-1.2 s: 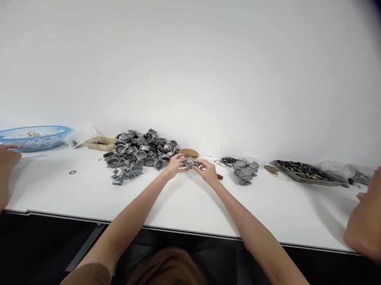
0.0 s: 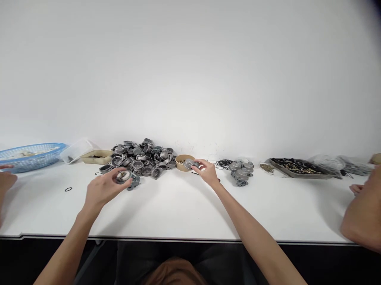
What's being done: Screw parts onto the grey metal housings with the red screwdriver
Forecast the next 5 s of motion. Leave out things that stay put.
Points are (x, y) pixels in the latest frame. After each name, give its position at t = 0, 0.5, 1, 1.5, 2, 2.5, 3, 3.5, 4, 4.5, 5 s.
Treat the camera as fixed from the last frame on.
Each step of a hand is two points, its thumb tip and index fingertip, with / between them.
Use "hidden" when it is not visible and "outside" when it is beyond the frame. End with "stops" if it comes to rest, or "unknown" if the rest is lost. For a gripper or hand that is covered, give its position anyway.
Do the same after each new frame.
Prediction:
grey metal bowl-shaped cover: (189, 164) (194, 162) (191, 165) (191, 166) (188, 170) (189, 168) (192, 167) (191, 176) (190, 177) stops
grey metal housing body: (123, 177) (188, 180) (188, 184) stops
left hand: (131, 179)/(125, 171) (189, 185)/(192, 176) (190, 189)/(195, 181) (189, 176)/(190, 168) (190, 175)/(190, 164) (189, 173)/(187, 164) (190, 176)/(190, 166) (186, 169)/(187, 173) (186, 172)/(187, 174) (187, 177)/(190, 170) (187, 180)/(189, 174)
right hand: (193, 167)/(194, 163) (200, 164)/(199, 161) (197, 166)/(196, 163) (197, 167)/(196, 164) (194, 171)/(193, 168) (188, 169)/(193, 156) (193, 173)/(193, 160) (193, 182)/(187, 170) (193, 184)/(186, 173) (194, 184)/(186, 172) (191, 186)/(184, 175)

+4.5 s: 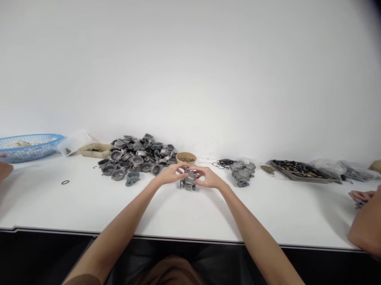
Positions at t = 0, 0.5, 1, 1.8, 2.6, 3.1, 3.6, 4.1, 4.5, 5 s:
red-handled screwdriver: hidden hidden (210, 176) (213, 162) (209, 164) (209, 164) (209, 164) (208, 164) (207, 164) (203, 163)
left hand: (188, 174)/(191, 168) (188, 177)/(190, 171) (186, 187)/(193, 171) (191, 189)/(198, 172) stops
right hand: (195, 182)/(187, 169) (192, 183)/(185, 172) (209, 180)/(205, 170) (213, 156)/(213, 152) (212, 154)/(213, 145) (212, 155)/(212, 146) (213, 155)/(212, 147) (211, 155)/(211, 147) (210, 155)/(210, 146) (203, 160)/(207, 143)

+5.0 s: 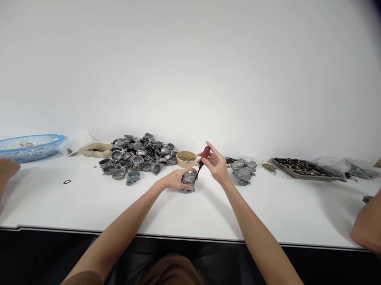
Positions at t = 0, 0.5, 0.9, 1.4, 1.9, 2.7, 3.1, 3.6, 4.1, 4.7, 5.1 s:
red-handled screwdriver: (202, 162) (202, 162) (202, 164) (205, 164) (206, 162) (205, 162) (205, 161) (213, 157) (208, 159) (205, 161) (205, 161)
left hand: (192, 189)/(196, 172) (192, 189)/(196, 172) (197, 190)/(201, 176) (196, 190)/(199, 174) (197, 190)/(200, 174) (196, 190)/(198, 173) (195, 187)/(196, 171) (189, 172)/(187, 168) (188, 184)/(189, 170) (191, 184)/(193, 174) (191, 184)/(193, 173)
right hand: (203, 159)/(207, 141) (201, 159)/(204, 145) (201, 160)/(205, 146) (203, 157)/(208, 146) (207, 157)/(207, 145) (205, 159)/(209, 147) (206, 155)/(211, 146) (215, 151)/(221, 143) (210, 153)/(215, 144) (207, 155)/(212, 146) (206, 155)/(211, 146)

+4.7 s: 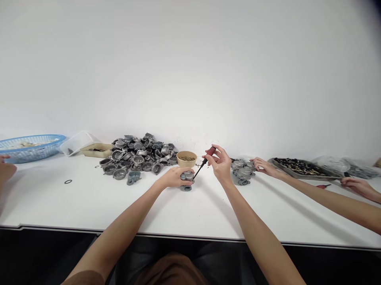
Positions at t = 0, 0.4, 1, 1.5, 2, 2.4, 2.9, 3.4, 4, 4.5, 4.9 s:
right hand: (207, 155)/(212, 146) (207, 155)/(212, 146) (206, 157)/(209, 148) (203, 161)/(205, 152) (209, 156)/(213, 147) (208, 156)/(212, 147) (206, 158)/(209, 149) (206, 158)/(207, 149) (208, 157)/(211, 147) (203, 161)/(204, 151) (201, 161)/(202, 151)

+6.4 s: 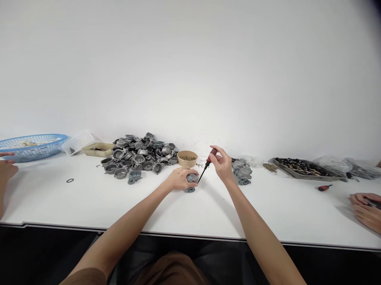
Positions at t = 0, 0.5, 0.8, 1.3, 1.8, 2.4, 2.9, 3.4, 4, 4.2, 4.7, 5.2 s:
grey metal bowl-shaped cover: (192, 178) (190, 176) (188, 174) (187, 174) (186, 172) (186, 172) (186, 171) (185, 172) (184, 170) (184, 171) (181, 171) (180, 171)
grey metal housing body: (190, 188) (189, 186) (187, 185) (187, 184) (187, 183) (187, 182) (186, 182) (186, 182) (189, 176) (189, 176) (185, 175) (185, 175)
red-handled screwdriver: (208, 163) (208, 162) (207, 162) (207, 163) (207, 162) (208, 161) (207, 161) (207, 161) (206, 161) (206, 160) (206, 166) (206, 171)
left hand: (197, 185)/(198, 175) (197, 179)/(195, 173) (197, 177)/(194, 172) (196, 174)/(193, 172) (194, 171)/(191, 171) (193, 171)/(190, 172) (193, 171)/(190, 172) (192, 170)/(191, 172) (191, 181)/(191, 164) (191, 181)/(190, 162) (188, 179)/(186, 167) (187, 179)/(184, 169)
right hand: (210, 155)/(210, 147) (212, 153)/(211, 145) (208, 155)/(211, 149) (207, 156)/(211, 149) (209, 155)/(212, 148) (209, 157)/(211, 148) (208, 157)/(212, 148) (210, 157)/(211, 148) (208, 158)/(212, 151) (208, 158)/(213, 152) (209, 164)/(211, 163) (209, 171)/(213, 170)

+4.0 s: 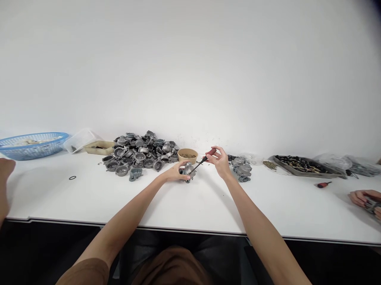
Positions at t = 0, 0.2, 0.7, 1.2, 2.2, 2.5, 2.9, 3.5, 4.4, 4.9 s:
grey metal bowl-shaped cover: (184, 168) (184, 168) (181, 169) (180, 169) (179, 167) (178, 166) stops
grey metal housing body: (189, 173) (189, 173) (185, 173) (185, 173) (183, 172) (182, 171) stops
red-handled screwdriver: (205, 158) (206, 158) (206, 164) (206, 168) (205, 167) (204, 166) stops
left hand: (191, 178)/(191, 162) (191, 178)/(190, 160) (188, 176)/(186, 164) (187, 176)/(184, 167) (186, 172)/(183, 162) (185, 171)/(182, 162) (184, 168)/(180, 161) (185, 169)/(181, 162) (184, 169)/(180, 163) (183, 167)/(181, 159)
right hand: (207, 155)/(212, 148) (208, 155)/(213, 149) (208, 162)/(211, 161) (209, 168)/(213, 167) (208, 167)/(208, 166) (206, 162)/(208, 167) (205, 166)/(206, 163) (205, 163)/(207, 163) (204, 163)/(206, 163) (205, 159)/(208, 163)

